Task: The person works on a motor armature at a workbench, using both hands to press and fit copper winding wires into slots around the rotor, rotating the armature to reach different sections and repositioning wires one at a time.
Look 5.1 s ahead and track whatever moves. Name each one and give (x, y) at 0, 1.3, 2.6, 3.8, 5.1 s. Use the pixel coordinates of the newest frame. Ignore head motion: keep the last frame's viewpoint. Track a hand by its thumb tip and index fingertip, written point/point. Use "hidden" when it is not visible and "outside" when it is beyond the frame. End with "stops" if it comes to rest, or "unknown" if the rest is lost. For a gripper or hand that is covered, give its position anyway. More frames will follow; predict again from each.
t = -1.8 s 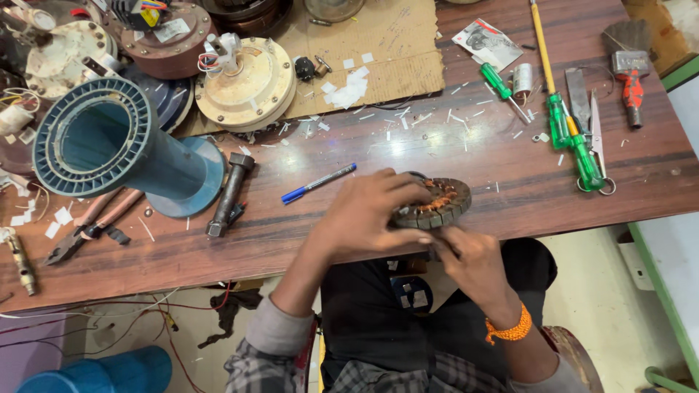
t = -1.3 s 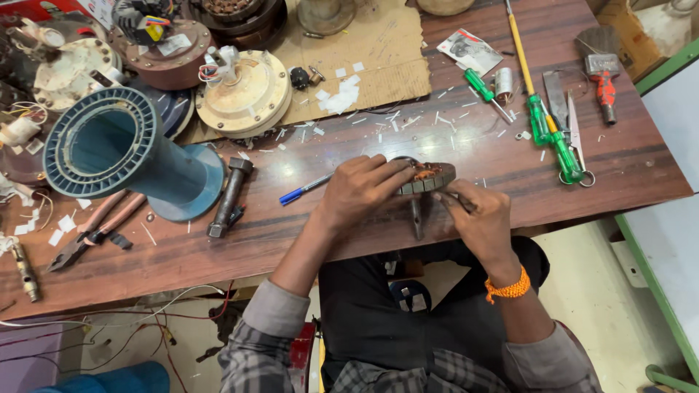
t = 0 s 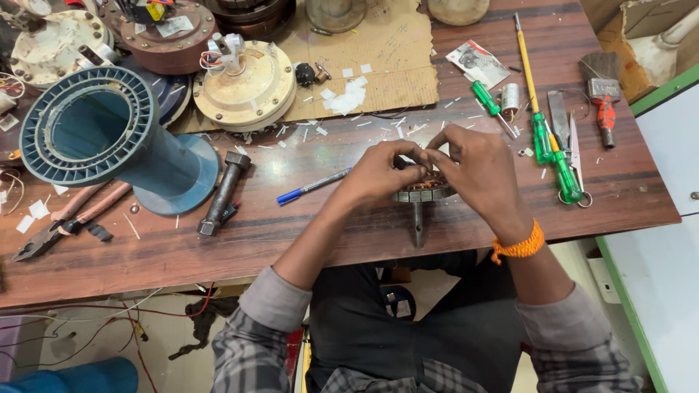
round motor armature with copper windings: (422, 186) (418, 187) (410, 193) (409, 192) (420, 190)
thin dark winding tool: hidden (474, 227) (436, 194) (430, 233) hidden
left hand: (426, 174)/(425, 159) (403, 204)/(412, 176) (407, 187)/(422, 174) (394, 212)/(395, 182) (416, 185)/(402, 168)
right hand: (425, 153)/(436, 147) (453, 224)/(455, 217) (411, 197)/(421, 187) (417, 224)/(418, 219) (420, 163)/(429, 156)

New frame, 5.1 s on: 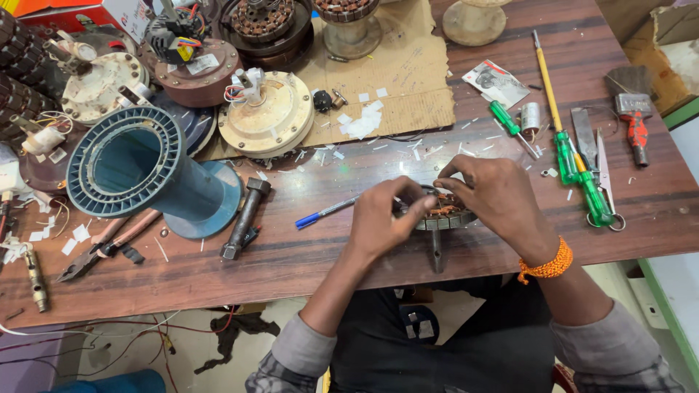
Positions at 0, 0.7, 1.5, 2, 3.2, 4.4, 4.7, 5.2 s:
thin dark winding tool: hidden (454, 228) (452, 248) (483, 245) (495, 224) hidden hidden (458, 215)
left hand: (435, 205)/(420, 187) (424, 210)/(433, 206) (416, 235)/(422, 201) (420, 232)/(423, 201) (436, 230)/(432, 202) (436, 231)/(430, 212) (441, 203)/(424, 181) (425, 207)/(437, 196)
right hand: (439, 182)/(448, 175) (426, 230)/(440, 222) (433, 240)/(436, 236) (460, 238)/(462, 230) (467, 224)/(466, 212) (450, 193)/(451, 185) (441, 188)/(450, 176) (434, 222)/(442, 209)

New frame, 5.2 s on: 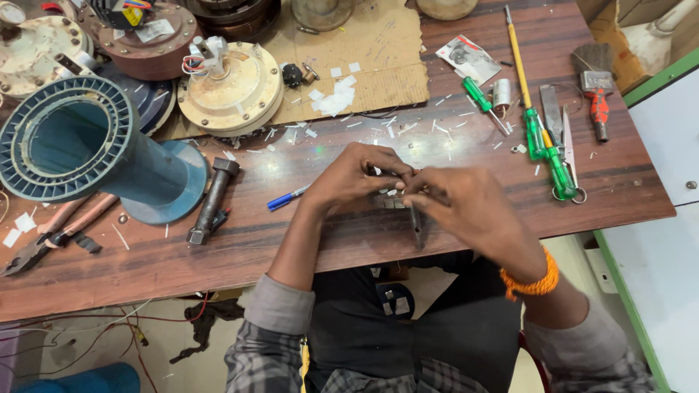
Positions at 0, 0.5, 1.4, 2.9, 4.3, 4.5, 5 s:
round motor armature with copper windings: (406, 192) (415, 186) (390, 194) (391, 198) (414, 189) stops
thin dark winding tool: (433, 193) (430, 231) (415, 222) (424, 232) (458, 214) stops
left hand: (400, 187)/(412, 175) (402, 186)/(410, 174) (384, 219)/(385, 183) (372, 218)/(379, 191) (408, 208)/(405, 181) stops
right hand: (409, 200)/(417, 187) (415, 222)/(412, 215) (400, 218)/(398, 211) (404, 229)/(404, 225) (438, 209)/(437, 206) stops

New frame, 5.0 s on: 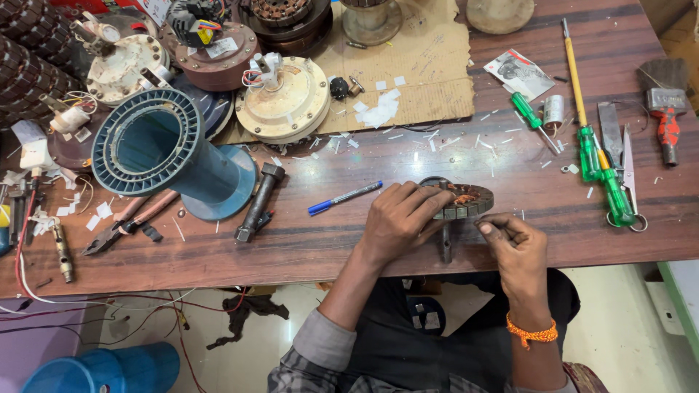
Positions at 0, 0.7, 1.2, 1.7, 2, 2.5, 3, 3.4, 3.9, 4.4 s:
thin dark winding tool: (502, 231) (505, 230) (500, 207) hidden hidden hidden (478, 227) (459, 242) (495, 244) (493, 216)
left hand: (447, 219)/(448, 192) (447, 221)/(448, 193) (446, 219)/(447, 192) (444, 220)/(447, 192) (453, 216)/(445, 190) (454, 184)/(448, 172) (437, 199)/(448, 188) (438, 191)/(446, 182) (435, 219)/(440, 188) (438, 219)/(439, 190)
right hand: (482, 226)/(481, 223) (479, 221)/(482, 212) (476, 203)/(476, 194) (475, 189)/(477, 181) (457, 176)/(467, 168) (459, 173)/(475, 166) (452, 224)/(457, 215) (453, 234)/(452, 227) (473, 238)/(475, 231) (472, 207)/(473, 199)

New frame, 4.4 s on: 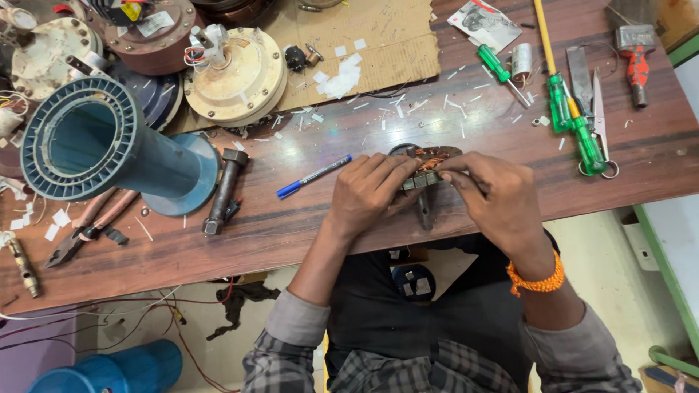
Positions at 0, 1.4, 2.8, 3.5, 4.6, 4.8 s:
thin dark winding tool: (470, 178) (484, 168) hidden hidden (467, 180) (468, 157)
left hand: (416, 187)/(413, 157) (424, 182)/(416, 159) (413, 165)/(425, 154) (411, 159)/(424, 148) (415, 190)/(415, 163) (419, 191)/(419, 163)
right hand: (448, 172)/(448, 162) (458, 163)/(460, 155) (422, 189)/(431, 179) (429, 201)/(426, 196) (439, 174)/(444, 161) (439, 154)/(442, 146)

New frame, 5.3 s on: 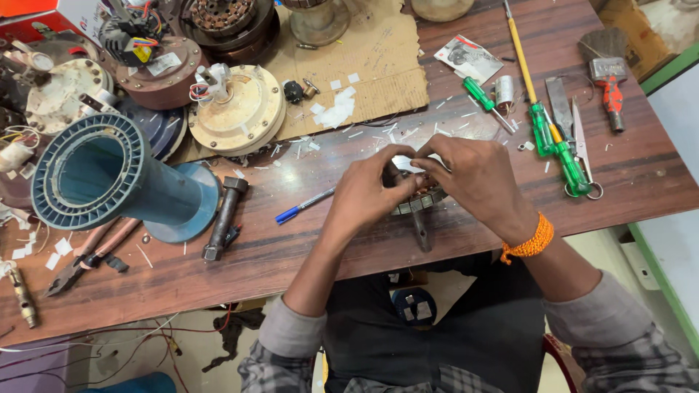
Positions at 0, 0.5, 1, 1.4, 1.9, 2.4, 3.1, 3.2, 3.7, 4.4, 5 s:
thin dark winding tool: (449, 193) (437, 206) (438, 236) (490, 216) hidden hidden hidden hidden (471, 219) (464, 197) (449, 185)
left hand: (414, 181)/(407, 152) (404, 190)/(417, 178) (414, 220)/(410, 186) (410, 212)/(414, 183) (412, 216)/(412, 183) (422, 178)/(418, 157) (408, 189)/(420, 177) (408, 189)/(418, 177) (413, 209)/(420, 175) (413, 212)/(406, 184) (418, 205)/(406, 180)
right hand: (415, 164)/(429, 157) (415, 209)/(424, 198) (431, 228)/(431, 224) (466, 210)/(469, 203) (441, 179)/(443, 173) (423, 160)/(430, 151) (429, 222)/(427, 215) (428, 231)/(422, 224) (452, 212)/(453, 205) (440, 194)/(440, 185) (416, 170)/(422, 162)

